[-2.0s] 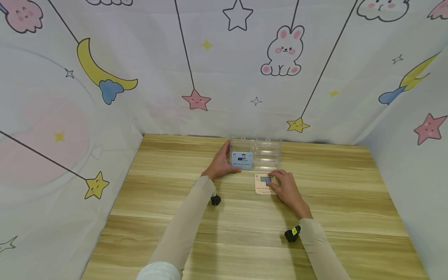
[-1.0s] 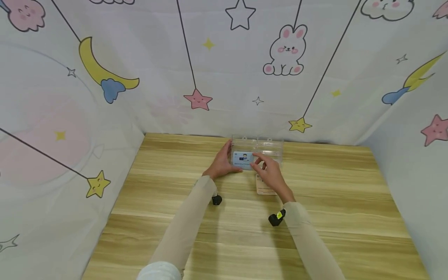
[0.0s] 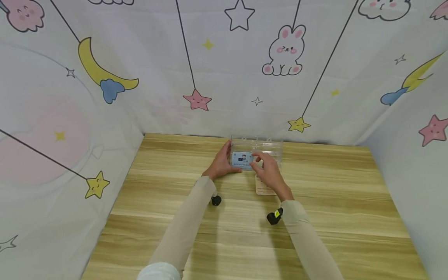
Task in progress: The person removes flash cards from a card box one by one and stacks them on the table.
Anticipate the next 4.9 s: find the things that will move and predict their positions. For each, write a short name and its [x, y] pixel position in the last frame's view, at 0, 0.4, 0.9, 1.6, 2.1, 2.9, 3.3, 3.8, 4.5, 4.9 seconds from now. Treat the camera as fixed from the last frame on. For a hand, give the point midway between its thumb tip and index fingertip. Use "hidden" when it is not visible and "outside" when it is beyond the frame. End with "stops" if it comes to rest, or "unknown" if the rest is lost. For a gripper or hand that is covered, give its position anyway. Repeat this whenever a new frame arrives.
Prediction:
blue flash card with a person picture: [242, 160] [242, 161] [242, 161] [245, 160] [253, 165] [264, 178] [266, 182] stops
right hand: [246, 159] [245, 160] [242, 161] [246, 157] [251, 160] [262, 172] [264, 176] stops

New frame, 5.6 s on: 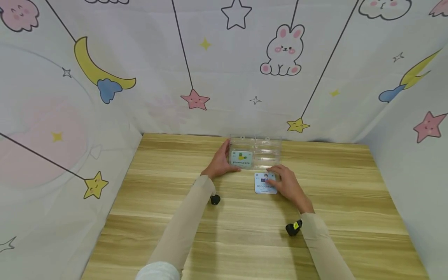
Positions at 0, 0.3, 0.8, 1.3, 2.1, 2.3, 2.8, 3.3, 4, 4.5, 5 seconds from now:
light teal pineapple flash card: [242, 159] [242, 159] [242, 159] [241, 159] [241, 160] [241, 160] [242, 157] [248, 160] [261, 168] [265, 178] [265, 182]
right hand: [261, 175] [255, 168] [246, 160] [245, 159] [244, 160] [241, 162] [242, 158] [247, 156] [256, 163] [261, 172] [262, 176]

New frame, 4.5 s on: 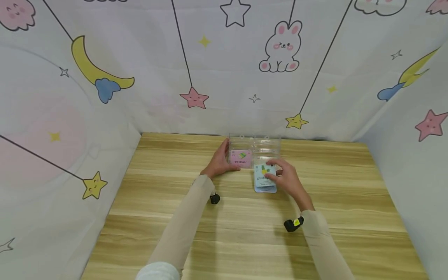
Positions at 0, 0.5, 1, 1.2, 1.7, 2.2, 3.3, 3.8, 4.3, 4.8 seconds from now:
right hand: [261, 169] [262, 174] [262, 175] [262, 176] [261, 177] [262, 177] [245, 159] stops

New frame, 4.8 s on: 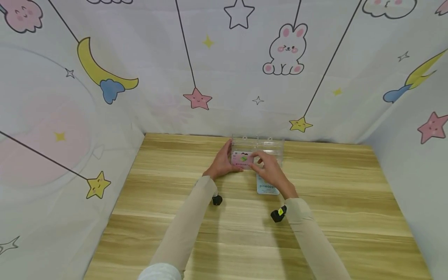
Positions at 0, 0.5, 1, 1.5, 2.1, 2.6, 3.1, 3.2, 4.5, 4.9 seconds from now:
pink eraser flash card: [243, 159] [242, 158] [244, 158] [253, 161] [264, 170] [268, 178] [268, 182] stops
right hand: [245, 160] [240, 161] [243, 158] [250, 158] [260, 166] [265, 173] [265, 176] [265, 176] [264, 179] [264, 180]

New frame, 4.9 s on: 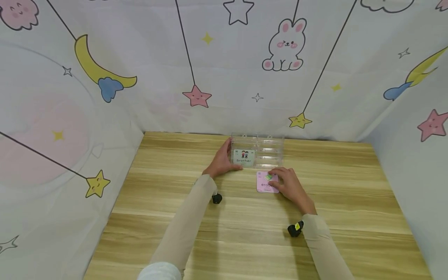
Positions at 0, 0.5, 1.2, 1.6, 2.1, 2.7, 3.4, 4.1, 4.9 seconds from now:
pale green brother flash card: [244, 158] [244, 158] [244, 158] [242, 158] [244, 155] [252, 155] [264, 164] [269, 175] [268, 177]
right hand: [264, 177] [261, 168] [246, 158] [241, 157] [244, 155] [250, 151] [260, 158] [266, 169] [266, 172]

